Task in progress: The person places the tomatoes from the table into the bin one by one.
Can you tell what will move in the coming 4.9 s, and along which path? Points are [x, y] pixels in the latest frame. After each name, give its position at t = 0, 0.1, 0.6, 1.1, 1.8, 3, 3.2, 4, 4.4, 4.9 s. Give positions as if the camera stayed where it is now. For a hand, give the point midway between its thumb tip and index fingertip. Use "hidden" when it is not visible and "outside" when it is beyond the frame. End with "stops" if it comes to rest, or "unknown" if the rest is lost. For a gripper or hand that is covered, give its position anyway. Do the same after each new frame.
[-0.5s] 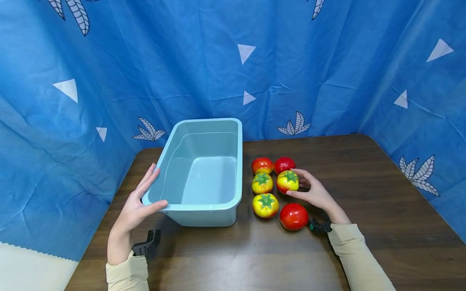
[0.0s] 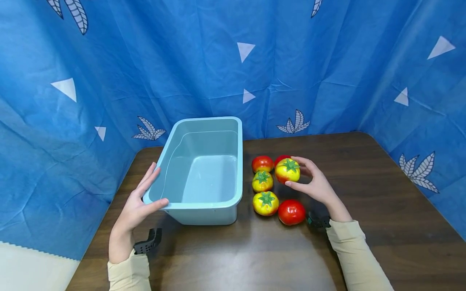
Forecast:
yellow-red tomato with green stem: [288, 171] [287, 170] [278, 163] [261, 162] [232, 169] [202, 194] stops
right hand: [291, 170] [291, 169] [282, 162] [266, 160] [240, 169] [236, 177] [242, 173] [263, 183] [269, 191] [276, 201]

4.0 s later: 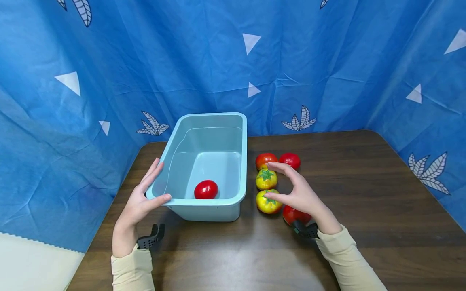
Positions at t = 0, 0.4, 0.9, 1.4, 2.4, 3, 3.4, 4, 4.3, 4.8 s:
red tomato: [295, 215] [295, 215] [295, 215] [295, 215] [293, 204] [284, 188] [269, 178] [247, 175] [234, 175] [223, 183]
right hand: [267, 181] [274, 190] [281, 199] [284, 207] [287, 202] [279, 188] [263, 177] [238, 174] [224, 175] [211, 185]

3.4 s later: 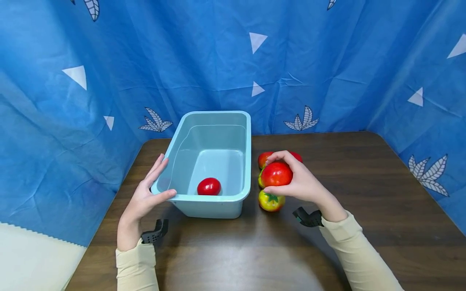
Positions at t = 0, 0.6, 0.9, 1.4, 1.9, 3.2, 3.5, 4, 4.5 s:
red tomato: [277, 175] [254, 172] [241, 172] [228, 180] [227, 193] stops
right hand: [268, 175] [244, 171] [230, 172] [217, 182] [230, 185] [263, 195] [262, 199] [260, 207] [262, 203]

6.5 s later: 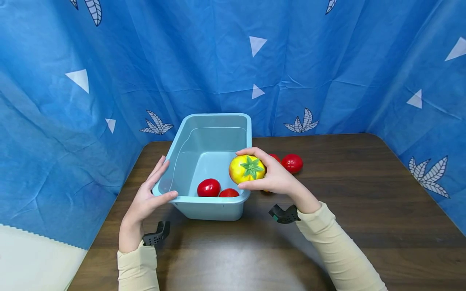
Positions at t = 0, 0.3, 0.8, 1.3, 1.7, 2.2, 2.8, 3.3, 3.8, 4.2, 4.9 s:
yellow-red tomato with green stem: [247, 170] [239, 172] [232, 174] [229, 178] [205, 193] stops
right hand: [239, 169] [230, 172] [223, 174] [220, 178] [223, 176] [236, 172] [258, 166] [267, 167] [270, 165] [269, 168] [265, 175]

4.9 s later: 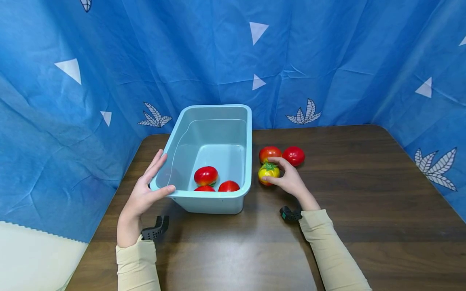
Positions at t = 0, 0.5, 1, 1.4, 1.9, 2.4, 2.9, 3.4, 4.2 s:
yellow-red tomato with green stem: [269, 174] [268, 174] [268, 172] [269, 166] [273, 160] [272, 160] [257, 166] [245, 171] [227, 155]
right hand: [266, 169] [264, 174] [264, 172] [266, 166] [271, 159] [269, 159] [256, 167] [245, 172] [240, 175]

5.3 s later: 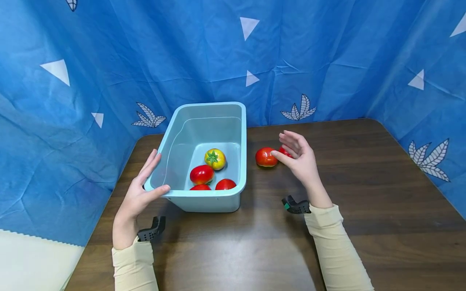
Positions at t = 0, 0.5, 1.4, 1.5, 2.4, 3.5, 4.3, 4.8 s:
deep red tomato: [285, 153] [285, 153] [289, 152] [290, 152] [290, 152] [291, 151] [291, 142] [290, 136]
right hand: [280, 142] [292, 140] [293, 148] [293, 149] [293, 151] [294, 150] [295, 140] [294, 134]

